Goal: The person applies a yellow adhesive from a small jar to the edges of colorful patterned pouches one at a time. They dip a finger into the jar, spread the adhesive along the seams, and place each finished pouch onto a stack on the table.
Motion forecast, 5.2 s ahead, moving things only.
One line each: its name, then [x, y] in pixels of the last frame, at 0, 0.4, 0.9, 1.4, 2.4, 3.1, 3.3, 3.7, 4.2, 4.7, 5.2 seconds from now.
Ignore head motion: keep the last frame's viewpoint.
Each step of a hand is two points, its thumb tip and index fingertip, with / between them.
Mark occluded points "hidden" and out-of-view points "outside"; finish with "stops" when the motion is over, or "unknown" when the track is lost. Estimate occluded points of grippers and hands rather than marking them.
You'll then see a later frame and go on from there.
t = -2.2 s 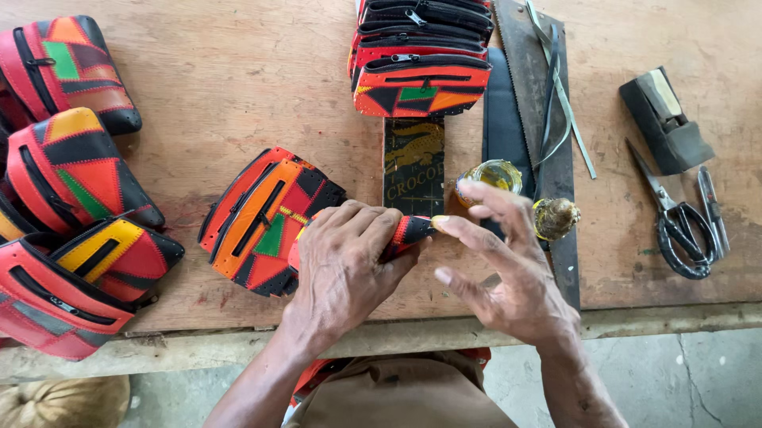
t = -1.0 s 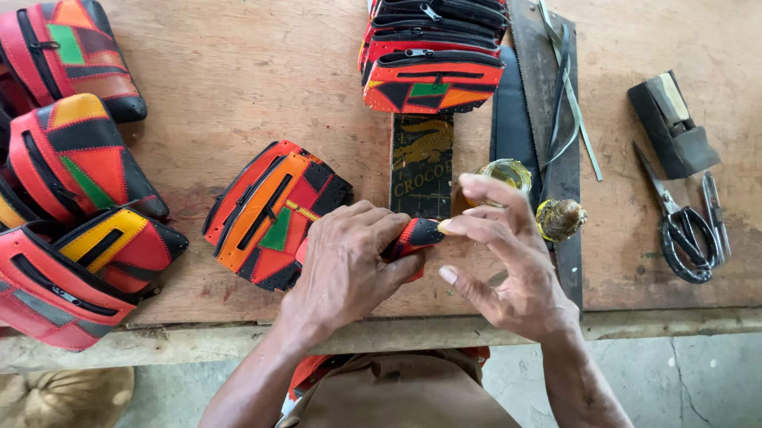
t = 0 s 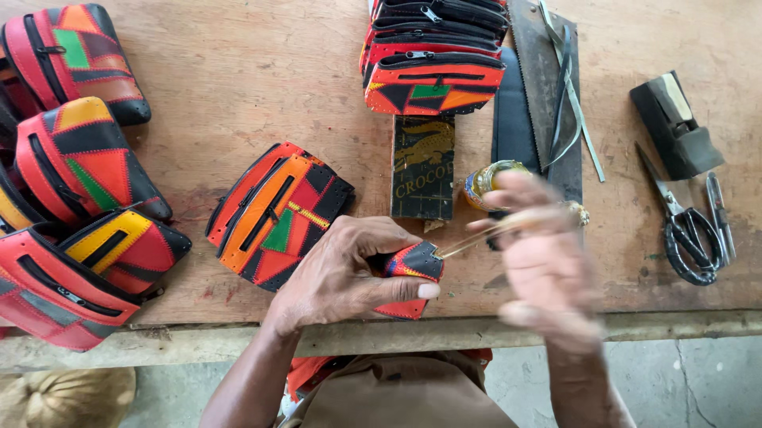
patchwork pouch with red zipper band: [405, 276] [379, 263] [421, 206] [403, 231] [401, 229] [396, 229] [396, 229] [405, 244] [404, 250] [403, 250] [415, 278]
left hand: [434, 299]/[426, 261] [329, 278]/[395, 240] [348, 213]/[301, 140] [432, 258]/[430, 200] [426, 237]/[415, 208] [419, 245]/[415, 207] [417, 242]/[414, 206] [434, 261]/[430, 220] [439, 270]/[430, 228] [429, 270]/[426, 227] [439, 311]/[442, 190]
right hand: [525, 321]/[521, 241] [538, 269]/[627, 177] [471, 238]/[529, 168] [488, 251]/[517, 181] [542, 260]/[591, 203] [448, 269]/[461, 221] [445, 273]/[454, 217] [451, 268]/[468, 211] [457, 274]/[468, 217] [476, 317]/[468, 254] [475, 282]/[547, 173]

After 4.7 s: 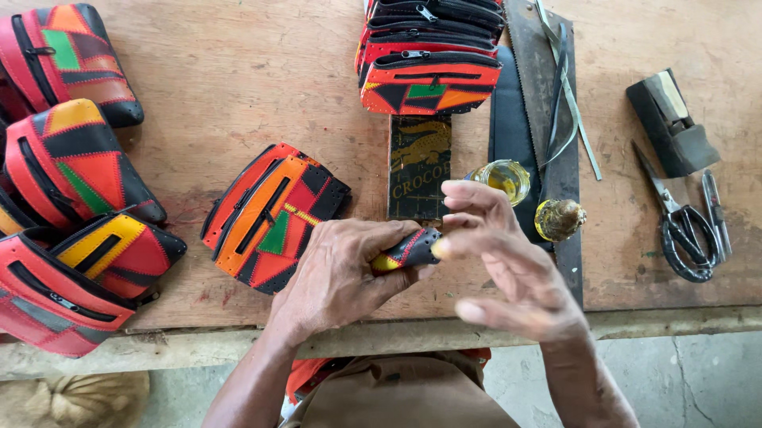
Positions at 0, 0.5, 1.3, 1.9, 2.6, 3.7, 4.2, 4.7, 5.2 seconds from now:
patchwork pouch with red zipper band: [400, 253] [411, 281] [428, 241] [431, 243] [415, 238] [418, 233] [410, 252] [401, 289] [400, 287]
left hand: [426, 273]/[423, 230] [436, 314]/[439, 192] [409, 224]/[413, 206] [446, 248]/[447, 195] [432, 244]/[419, 197] [414, 240]/[420, 202] [426, 261]/[429, 217] [437, 287]/[437, 239] [432, 284]/[436, 239]
right hand: [474, 320]/[465, 258] [473, 285]/[544, 176] [454, 236]/[503, 152] [482, 242]/[573, 142] [504, 230]/[510, 188] [450, 267]/[462, 223] [460, 271]/[464, 229] [468, 254]/[459, 228] [455, 298]/[450, 253]

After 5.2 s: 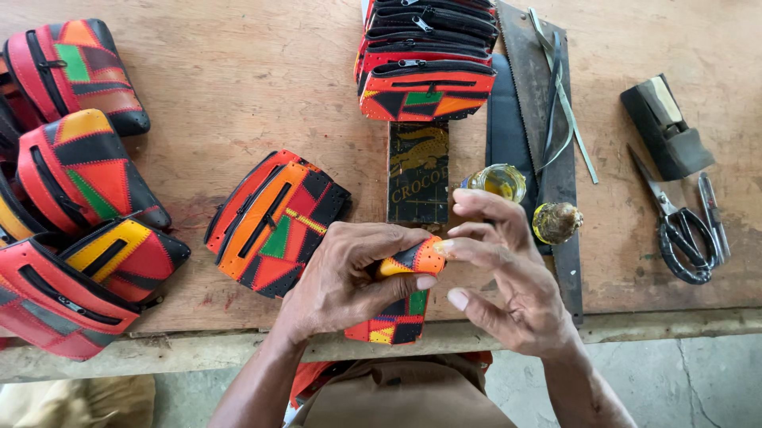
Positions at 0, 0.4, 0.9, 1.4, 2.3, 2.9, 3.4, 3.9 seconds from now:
patchwork pouch with red zipper band: [399, 289] [397, 283] [403, 269] [442, 274] [448, 104] [426, 107] stops
patchwork pouch with orange zipper band: [281, 225] [281, 225] [281, 225] [281, 225] [281, 225] [281, 225] [307, 241] [360, 245]
left hand: [429, 285]/[433, 241] [424, 279]/[428, 234] [427, 269]/[417, 205] [396, 292]/[435, 271] [439, 92]/[450, 71] [318, 202]/[315, 144] [309, 216]/[291, 174] [362, 206]/[357, 183]
right hand: [453, 299]/[447, 254] [506, 322]/[510, 270] [472, 268]/[542, 172] [482, 257]/[471, 193] [555, 246]/[584, 196] [516, 253]/[527, 203] [485, 233]/[491, 190] [594, 221]/[654, 178]

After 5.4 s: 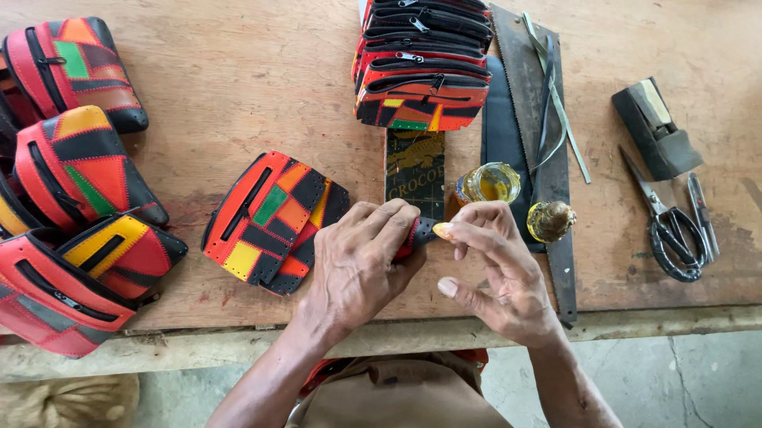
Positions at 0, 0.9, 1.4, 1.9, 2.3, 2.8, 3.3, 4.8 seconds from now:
patchwork pouch with orange zipper band: [402, 235] [409, 253] [399, 289] [397, 288] [398, 284] [408, 269] [423, 286] [423, 232]
left hand: [416, 248]/[416, 210] [422, 271]/[427, 235] [426, 301]/[426, 272] [418, 303]/[430, 266] [421, 298]/[431, 258] [436, 295]/[425, 239] [389, 250]/[432, 250] [447, 240]/[426, 212]
right hand: [442, 291]/[447, 232] [459, 273]/[458, 245] [470, 259]/[455, 255] [469, 270]/[452, 260] [451, 306]/[441, 271] [580, 269]/[668, 173] [454, 275]/[503, 170] [485, 296]/[501, 223]

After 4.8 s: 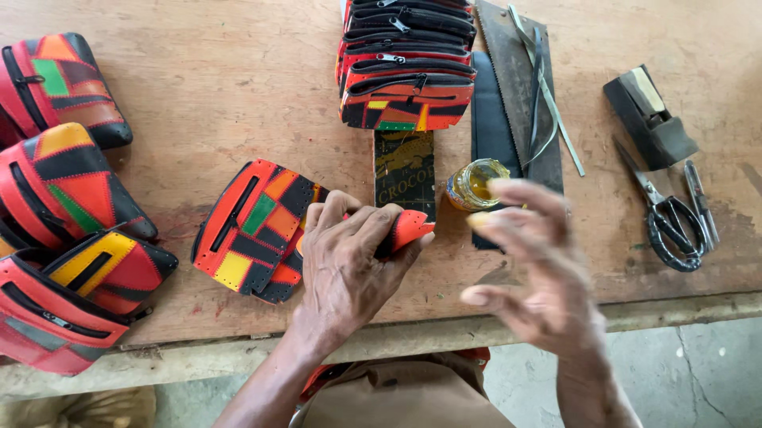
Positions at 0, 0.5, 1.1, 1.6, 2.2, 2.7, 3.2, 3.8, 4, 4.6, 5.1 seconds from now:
patchwork pouch with orange zipper band: [391, 233] [391, 238] [393, 238] [403, 256] [395, 294] [385, 252] [403, 213] [397, 227] [398, 226] [390, 227] [387, 233]
left hand: [430, 239]/[407, 212] [424, 249]/[405, 214] [421, 252]/[407, 215] [432, 287]/[421, 239] [423, 331]/[421, 296] [355, 224]/[412, 220] [321, 212]/[266, 142] [418, 249]/[397, 186] [422, 248]/[401, 190] [413, 238]/[410, 206] [416, 248]/[413, 210]
right hand: [468, 294]/[480, 221] [448, 311]/[437, 230] [431, 289]/[438, 233] [441, 298]/[446, 238] [446, 336]/[436, 268] [505, 304]/[560, 238] [460, 245]/[517, 178] [495, 227]/[506, 178] [482, 231]/[486, 186] [523, 244]/[563, 185] [441, 305]/[442, 234]

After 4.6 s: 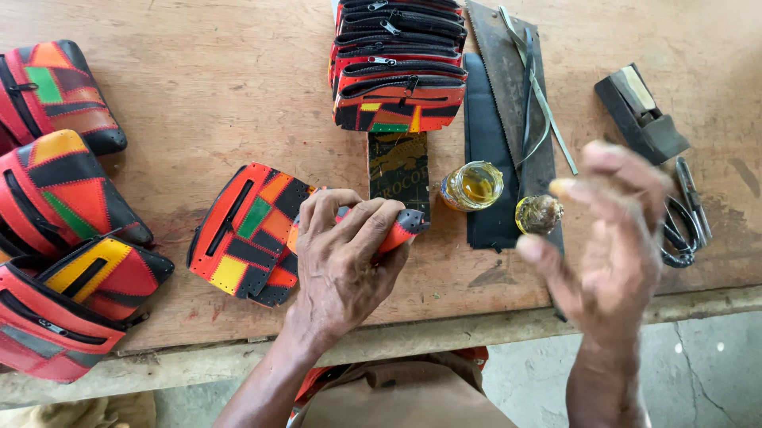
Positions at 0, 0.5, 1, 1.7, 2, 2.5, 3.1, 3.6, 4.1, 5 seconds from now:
patchwork pouch with orange zipper band: [381, 229] [378, 235] [377, 235] [391, 264] [390, 262] [390, 264] [402, 267] [418, 246] [395, 250] [398, 238]
left hand: [404, 240]/[399, 208] [408, 250]/[402, 211] [402, 252]/[399, 209] [418, 288]/[417, 241] [418, 287]/[417, 242] [413, 288]/[413, 239] [391, 245]/[380, 170] [435, 263]/[393, 172] [413, 244]/[388, 190] [403, 245]/[402, 209]
right hand: [511, 241]/[546, 183] [433, 305]/[431, 234] [430, 282]/[439, 230] [435, 289]/[436, 233] [446, 306]/[440, 249] [442, 311]/[433, 257] [424, 260]/[481, 169] [432, 248]/[476, 170] [488, 236]/[492, 189] [462, 300]/[471, 227]

